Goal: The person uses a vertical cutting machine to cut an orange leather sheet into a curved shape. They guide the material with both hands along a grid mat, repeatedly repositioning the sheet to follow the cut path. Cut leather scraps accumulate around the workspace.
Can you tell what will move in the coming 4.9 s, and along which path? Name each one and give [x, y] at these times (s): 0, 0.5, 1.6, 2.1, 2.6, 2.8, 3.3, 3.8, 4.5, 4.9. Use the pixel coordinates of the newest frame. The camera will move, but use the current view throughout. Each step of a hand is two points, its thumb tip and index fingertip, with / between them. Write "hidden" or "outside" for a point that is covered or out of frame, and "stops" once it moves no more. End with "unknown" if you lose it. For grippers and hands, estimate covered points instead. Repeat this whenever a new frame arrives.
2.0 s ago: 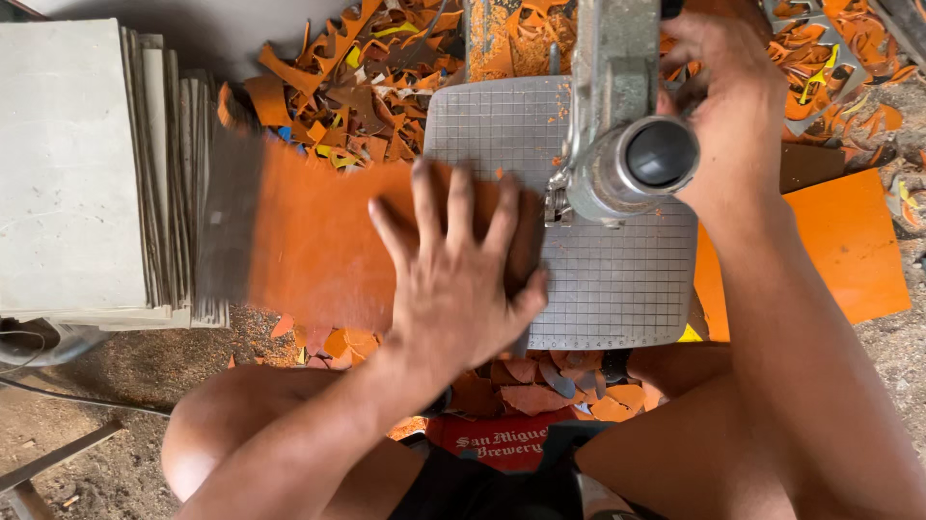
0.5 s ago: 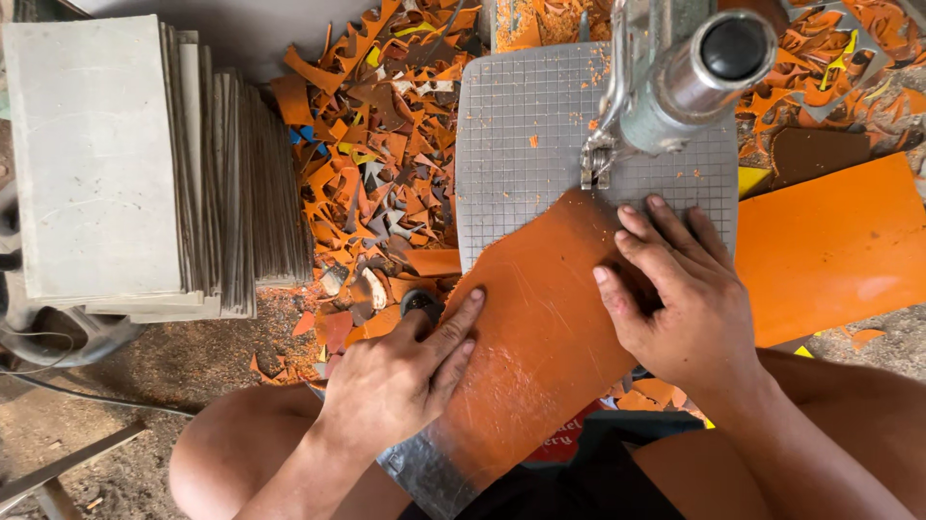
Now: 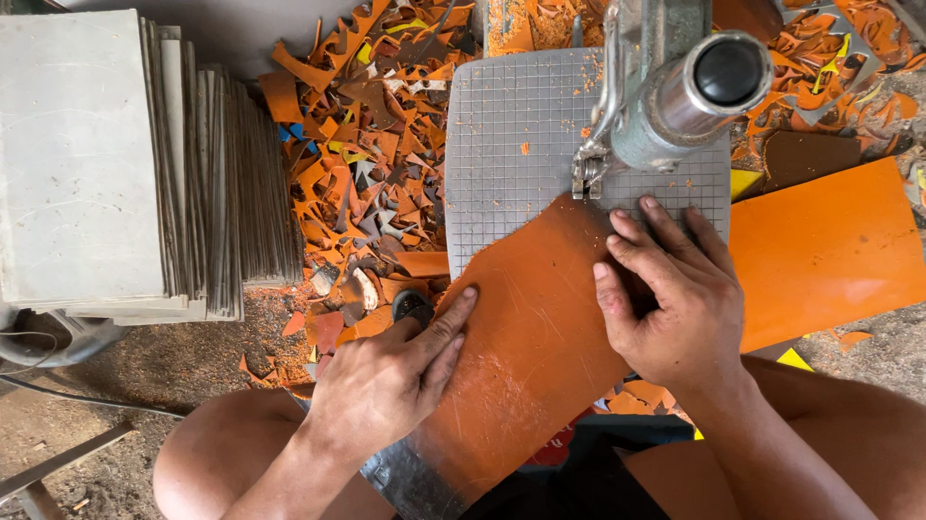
orange leather sheet with dark ends: [514, 344] [520, 343] [540, 301] [555, 293] [556, 291] [558, 285] [573, 279] [589, 272] [629, 242] [642, 228]
left hand: [459, 345]/[470, 290] [461, 337]/[470, 285] [478, 311]/[481, 259] [493, 299]/[485, 243] [491, 425]/[494, 354] [497, 419]/[502, 354] [527, 414]/[530, 352] [566, 408]/[571, 354] [705, 422]/[691, 383] [743, 424]/[732, 390]
right hand: [603, 265]/[615, 242] [612, 252]/[614, 237] [614, 194]/[616, 185] [621, 167]/[626, 161] [615, 223]/[639, 172] [623, 218]/[639, 172] [639, 186]/[647, 138] [646, 171]/[636, 147] [617, 116]/[594, 88] [591, 96]/[579, 40]

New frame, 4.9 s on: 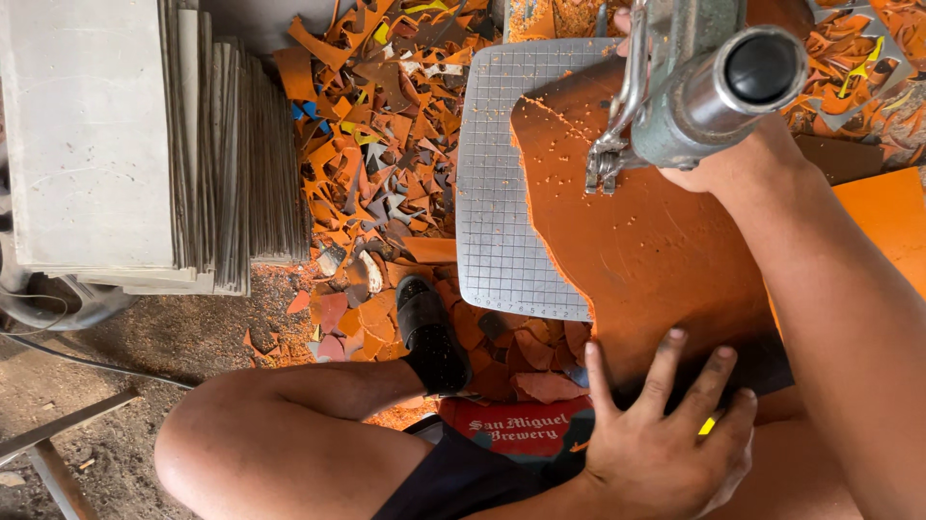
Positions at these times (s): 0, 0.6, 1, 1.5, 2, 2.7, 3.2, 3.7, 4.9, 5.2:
orange leather sheet with dark ends: [658, 231] [651, 215] [672, 198] [658, 160] [630, 127] [626, 101] [626, 84] [631, 66] [726, 127] [611, 65]
left hand: [744, 436]/[736, 401] [728, 512]/[725, 496] [531, 206]/[544, 148] [548, 244]/[537, 183] [566, 250]/[541, 191] [569, 219]/[544, 160] [569, 203]/[545, 139] [566, 181]/[550, 113] [520, 333]/[502, 297] [544, 109]/[576, 32]
right hand: [617, 92]/[609, 34] [641, 169]/[696, 88] [612, 279]/[646, 217] [664, 276]/[664, 197] [673, 253]/[718, 121] [678, 181]/[718, 80] [692, 114]/[718, 91] [706, 121]/[723, 73] [686, 124]/outside [709, 77]/[692, 7]

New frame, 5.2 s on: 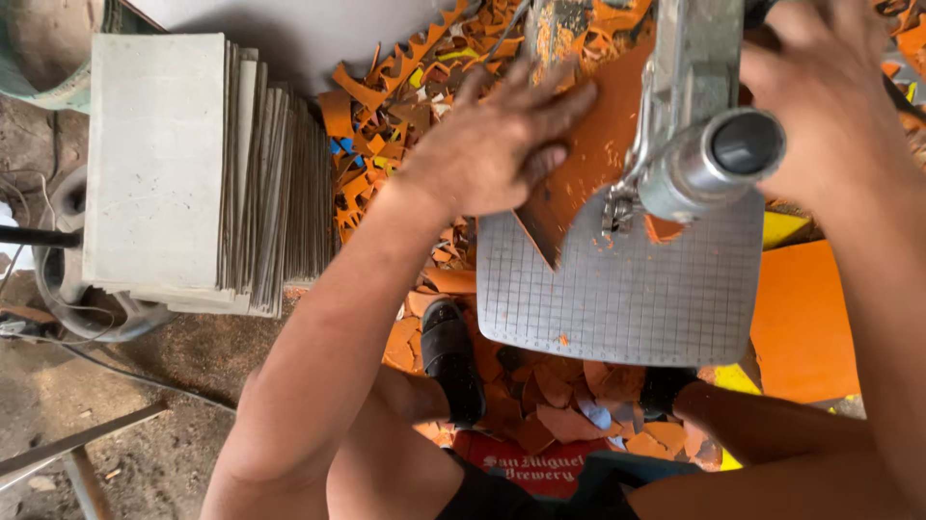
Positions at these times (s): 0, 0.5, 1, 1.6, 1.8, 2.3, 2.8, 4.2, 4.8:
orange leather sheet with dark ends: [629, 116] [545, 157] [520, 145] [574, 126] [574, 129] [579, 124] [578, 122] [468, 137] [453, 139]
left hand: [564, 155]/[596, 86] [561, 331]/[525, 220] [531, 317]/[553, 220] [494, 279]/[531, 209] [498, 274]/[538, 208] [501, 259]/[548, 190] [503, 254]/[546, 183] [557, 321]/[572, 246] [584, 297]/[590, 194]
right hand: [725, 127]/[706, 65] [646, 307]/[642, 273] [673, 279]/[653, 253] [644, 287]/[637, 259] [652, 282]/[640, 255] [660, 268]/[647, 244] [657, 258]/[649, 239] [676, 197]/[701, 174] [672, 140]/[695, 116]

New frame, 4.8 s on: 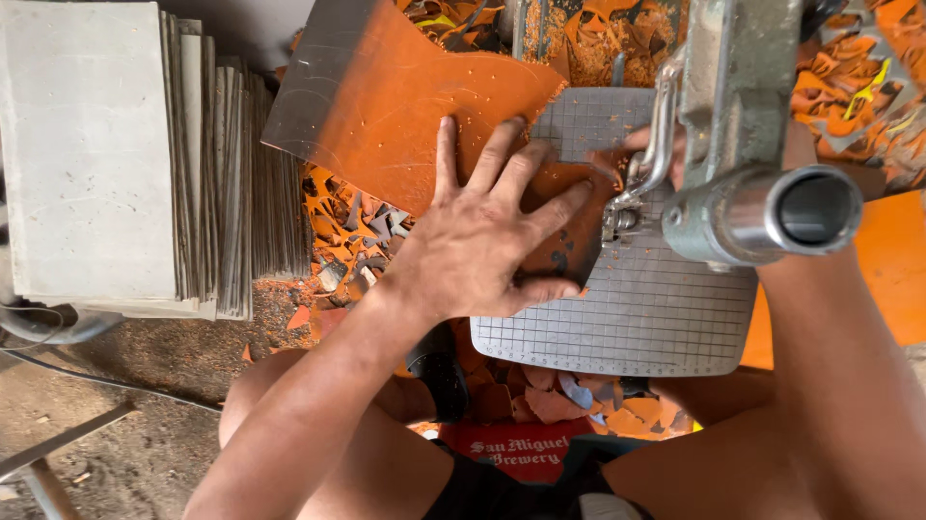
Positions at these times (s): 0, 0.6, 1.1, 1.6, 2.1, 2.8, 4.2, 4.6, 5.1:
orange leather sheet with dark ends: [434, 130] [430, 302] [449, 327] [471, 334] [475, 327] [484, 315] [493, 298] [512, 303] [519, 308]
left hand: [577, 299]/[583, 190] [586, 339]/[559, 266] [581, 432]/[581, 313] [495, 430]/[529, 361] [504, 428]/[536, 364] [514, 411]/[546, 351] [555, 389]/[577, 319] [535, 501]/[544, 365] [501, 462]/[504, 399]
right hand: [667, 129]/[692, 103] [611, 376]/[604, 313] [631, 356]/[610, 303] [633, 357]/[614, 292] [642, 346]/[621, 286] [645, 331]/[624, 275] [658, 286]/[648, 227] [653, 303]/[676, 261] [630, 307]/[657, 273]

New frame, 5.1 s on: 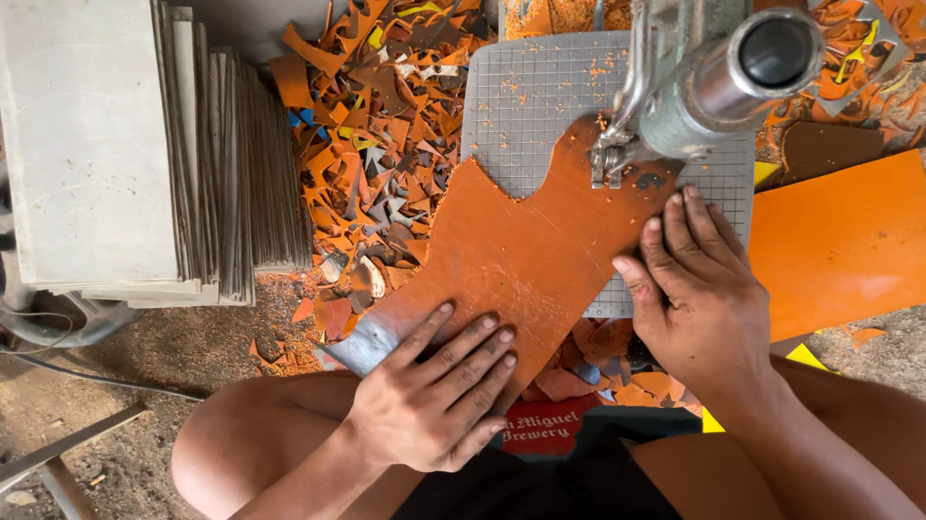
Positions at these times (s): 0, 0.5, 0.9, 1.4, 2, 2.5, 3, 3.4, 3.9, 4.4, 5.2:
orange leather sheet with dark ends: [514, 267] [525, 266] [539, 267] [559, 262] [591, 259] [607, 246] [615, 240] [626, 231] [665, 224] [668, 199] [671, 174]
left hand: [503, 418]/[503, 358] [548, 418]/[543, 366] [588, 419]/[580, 368] [641, 415]/[623, 368] [732, 420]/[709, 384] [597, 392]/[636, 344] [606, 372]/[650, 325] [645, 365]/[678, 306] [567, 131]/[576, 42] [578, 173]/[545, 88] [558, 144]/[558, 75]
right hand: [623, 260]/[648, 224] [637, 232]/[653, 197] [643, 210]/[657, 175] [648, 180]/[658, 160] [647, 139]/[651, 130] [657, 359]/[675, 326] [682, 326]/[688, 319] [707, 291]/[717, 288] [779, 201]/[815, 169] [646, 284]/[685, 161] [663, 211]/[690, 139]

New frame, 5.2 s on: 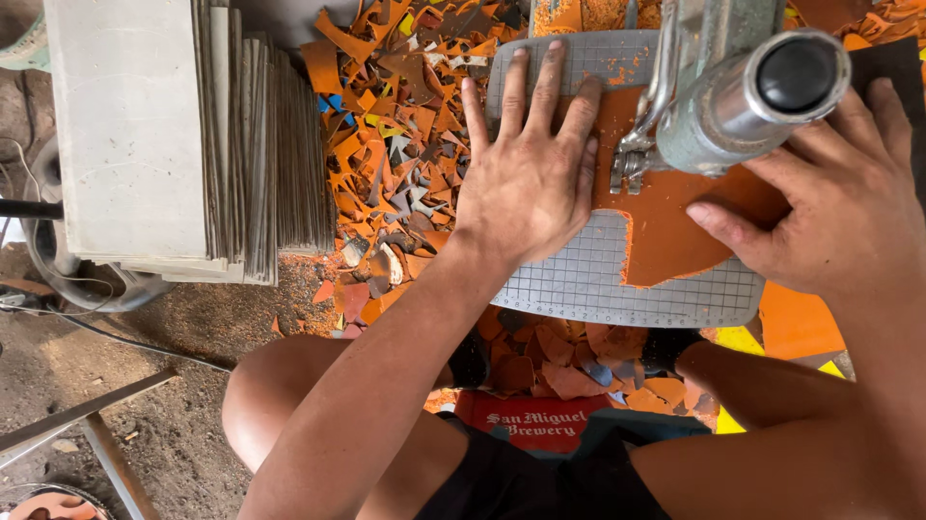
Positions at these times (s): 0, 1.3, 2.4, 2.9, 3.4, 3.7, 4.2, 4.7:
orange leather sheet with dark ends: [702, 181] [750, 79] hidden hidden hidden [791, 223] [603, 287] [709, 237]
small orange leather cutout: hidden hidden [597, 30] [529, 191] hidden hidden hidden hidden
left hand: [585, 145]/[589, 73] [619, 58]/[617, 21] [560, 49]/outside [537, 225]/[525, 186] [562, 175]/[540, 148] [610, 305]/[592, 281] [693, 438]/[641, 267] [728, 390]/[716, 251]
right hand: [692, 219]/[727, 144] [739, 94]/outside unknown

